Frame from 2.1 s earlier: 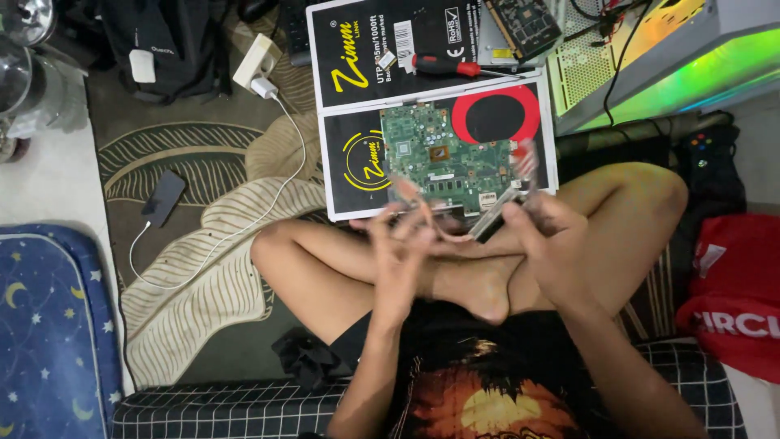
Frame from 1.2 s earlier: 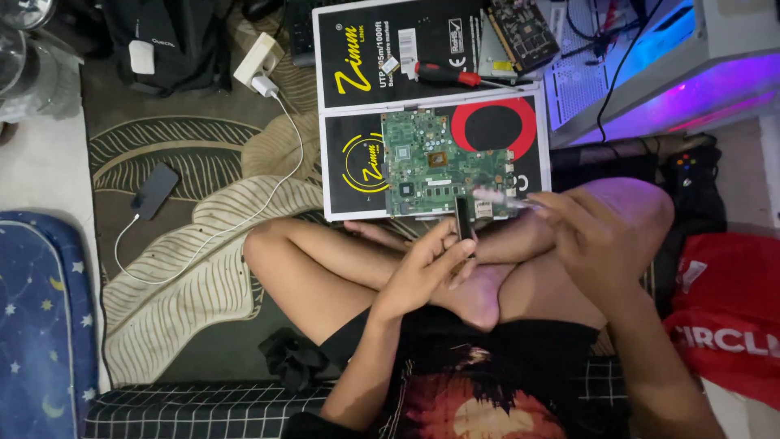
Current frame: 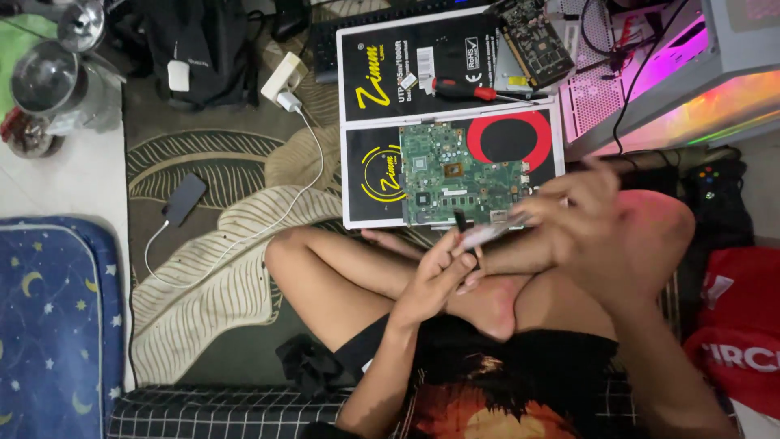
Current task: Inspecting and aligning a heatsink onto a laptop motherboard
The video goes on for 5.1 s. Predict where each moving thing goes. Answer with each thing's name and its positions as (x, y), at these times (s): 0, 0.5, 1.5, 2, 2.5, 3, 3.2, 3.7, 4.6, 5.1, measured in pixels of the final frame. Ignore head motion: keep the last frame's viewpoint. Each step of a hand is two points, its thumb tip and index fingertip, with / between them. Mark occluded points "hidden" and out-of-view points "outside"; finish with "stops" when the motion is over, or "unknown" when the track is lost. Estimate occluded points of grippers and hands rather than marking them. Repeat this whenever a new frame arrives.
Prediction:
copper heat-pipe heatsink with black fins: (467, 235) (454, 236) (467, 235) (464, 227) (463, 212) (475, 216) (476, 212) (454, 205) (470, 203) (507, 232)
clear toothbrush with red and white bristles: (502, 227) (513, 188) (521, 182) (524, 173) (534, 160) (542, 166) (518, 204) (550, 182) (550, 176) (553, 193)
left hand: (473, 260)/(489, 229) (464, 254)/(469, 246) (473, 250)/(478, 238) (471, 244)/(481, 230) (472, 230)/(477, 224) (482, 234)/(493, 217) (484, 235)/(499, 200) (448, 212)/(475, 207) (462, 212)/(473, 193) (496, 233)/(532, 232)
right hand: (541, 225)/(519, 211) (547, 188)/(533, 175) (556, 176)/(537, 164) (555, 165)/(543, 160) (561, 164)/(552, 145) (577, 169)/(556, 158) (556, 202)/(531, 188) (569, 189)/(558, 177) (580, 176)/(568, 172) (535, 207)/(514, 187)

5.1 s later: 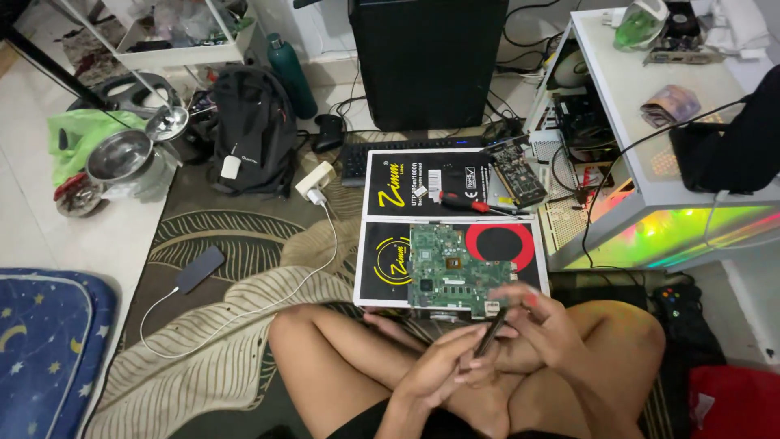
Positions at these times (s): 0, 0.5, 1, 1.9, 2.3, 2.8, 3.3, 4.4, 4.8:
copper heat-pipe heatsink with black fins: (489, 334) (482, 341) (459, 320) (464, 297) (461, 292) (463, 291) (447, 291) (432, 323) (463, 331)
clear toothbrush with red and white bristles: (524, 307) (513, 332) (490, 299) (485, 299) (506, 283) (523, 279) (498, 336) (461, 334) (468, 308)
left hand: (481, 330)/(509, 333) (471, 347)/(492, 335) (441, 309)/(460, 313) (449, 307)/(463, 319) (449, 306)/(465, 318) (448, 306)/(464, 316) (434, 308)/(452, 306) (436, 339)/(429, 307) (464, 330)/(468, 347)
right hand: (511, 317)/(494, 300) (502, 327)/(496, 321) (518, 327)/(509, 303) (510, 311)/(538, 326) (533, 311)/(522, 294) (542, 311)/(539, 299) (491, 362)/(484, 348) (456, 366)/(455, 368) (483, 340)/(475, 323)

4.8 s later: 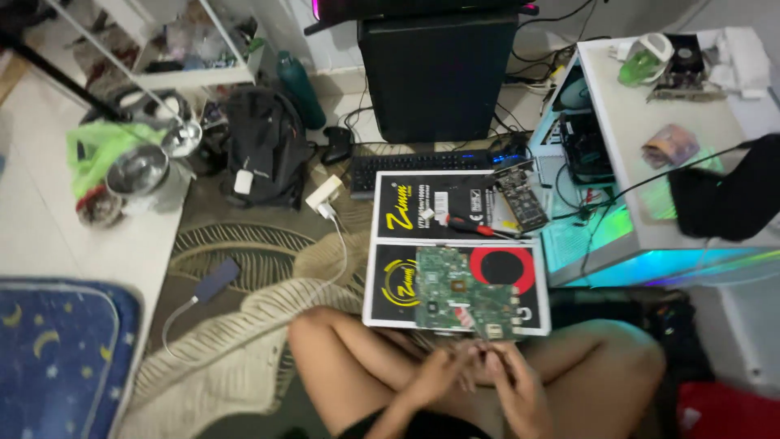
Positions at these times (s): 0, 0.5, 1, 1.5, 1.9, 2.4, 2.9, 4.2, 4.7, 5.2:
copper heat-pipe heatsink with black fins: (470, 354) (481, 338) (476, 330) (471, 329) (483, 333) (480, 327) (466, 320) (424, 328) (432, 331) (447, 336)
clear toothbrush with red and white bristles: (475, 333) (529, 338) (506, 347) (496, 343) (527, 315) (528, 312) (533, 305) (442, 343) (449, 347) (475, 352)
left hand: (471, 352)/(475, 367) (483, 340)/(496, 344) (474, 338)/(489, 336) (467, 341)/(477, 335) (487, 344)/(492, 336) (473, 337)/(484, 329) (457, 330)/(472, 319) (429, 326)/(440, 325) (438, 330)/(450, 331) (457, 336)/(472, 333)
right hand: (490, 364)/(482, 347) (554, 361)/(543, 345) (535, 379)/(517, 352) (526, 380)/(515, 362) (552, 338)/(544, 340) (559, 344)/(550, 329) (551, 335)/(548, 326) (731, 209)/(747, 217) (726, 211)/(753, 213) (507, 373)/(512, 349)

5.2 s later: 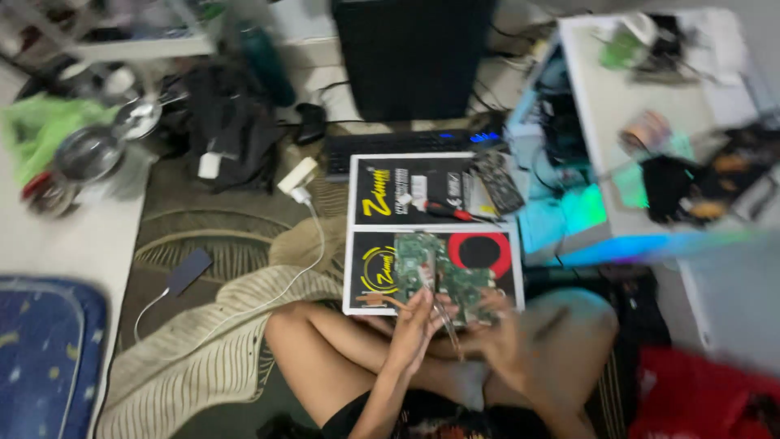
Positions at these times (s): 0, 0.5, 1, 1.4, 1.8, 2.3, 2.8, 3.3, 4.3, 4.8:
copper heat-pipe heatsink with black fins: (417, 296) (437, 294) (440, 299) (442, 301) (451, 312) (447, 308) (450, 311) (441, 333) (443, 350) (431, 313)
clear toothbrush with red and white bristles: (442, 311) (480, 304) (483, 307) (480, 324) (491, 301) (488, 308) (526, 279) (493, 298) (472, 311) (462, 320)
left hand: (426, 296)/(441, 292) (437, 307)/(440, 291) (440, 308)/(447, 299) (442, 312)/(446, 302) (449, 319)/(456, 305) (443, 320)/(454, 308) (442, 322)/(452, 308) (443, 333)/(446, 316) (437, 320)/(451, 324) (437, 318)/(443, 317)
right hand: (473, 329)/(478, 307) (501, 336)/(499, 318) (512, 330)/(502, 310) (502, 346)/(501, 332) (516, 319)/(515, 310) (512, 331)/(505, 320) (531, 296)/(524, 291) (473, 324)/(469, 328) (503, 326)/(487, 312) (481, 334)/(475, 324)

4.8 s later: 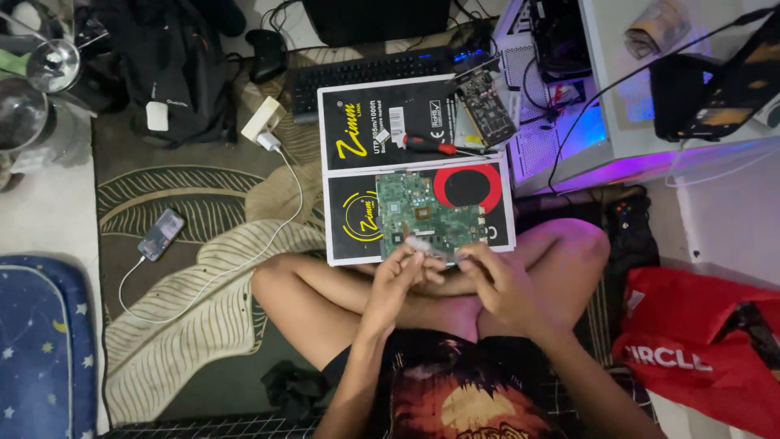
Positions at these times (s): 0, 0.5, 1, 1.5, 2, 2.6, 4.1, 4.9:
copper heat-pipe heatsink with black fins: (411, 250) (408, 254) (419, 255) (427, 238) (391, 230) (407, 242) (398, 213) (376, 199)
clear toothbrush with red and white bristles: (445, 254) (472, 222) (476, 210) (493, 224) (466, 240) (448, 243) (436, 241) (457, 234)
left hand: (418, 254)/(424, 252) (424, 258)/(421, 253) (430, 268)/(431, 257) (429, 262)/(432, 249) (376, 235)/(396, 228) (388, 241)/(412, 241) (390, 231)/(394, 208) (372, 221)/(384, 198)
right hand: (464, 266)/(459, 256) (494, 240)/(494, 231) (494, 233)/(495, 229) (479, 245)/(478, 247) (479, 266)/(473, 245) (465, 249)/(458, 248) (460, 265)/(455, 250) (474, 260)/(469, 245)

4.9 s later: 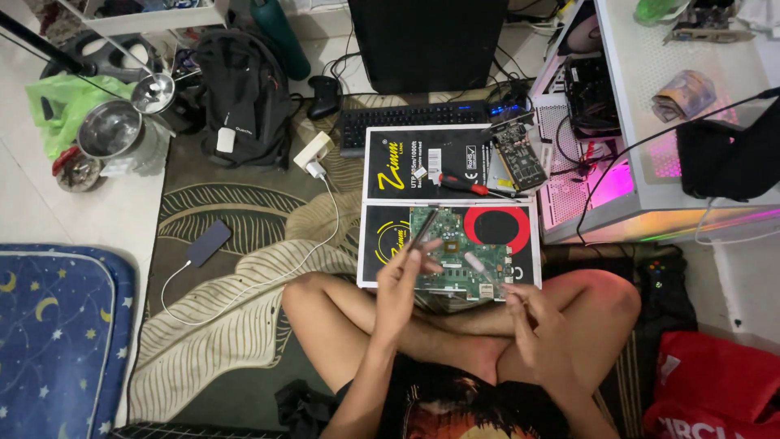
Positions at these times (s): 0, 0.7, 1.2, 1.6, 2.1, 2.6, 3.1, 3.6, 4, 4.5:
copper heat-pipe heatsink with black fins: (423, 235) (460, 291) (469, 295) (474, 280) (474, 290) (478, 291) (475, 289) (465, 281) stops
clear toothbrush with red and white bristles: (494, 278) (519, 286) (513, 294) (501, 294) (522, 269) (522, 258) (515, 270) (505, 280) (489, 300) (491, 299)
left hand: (418, 254)/(430, 237) (459, 298)/(467, 285) (471, 299)/(473, 287) (470, 293)/(473, 276) (473, 296)/(477, 278) (475, 299)/(480, 285) (474, 294)/(482, 277) (461, 287)/(467, 270) (468, 286)/(475, 270) (462, 291)/(466, 275)
right hand: (509, 304)/(505, 290) (546, 289)/(542, 284) (536, 284)/(531, 278) (529, 283)/(512, 284) (541, 268)/(539, 267) (547, 260)/(545, 257) (536, 265)/(536, 262) (525, 276)/(526, 271) (518, 292)/(507, 287) (511, 289)/(505, 287)

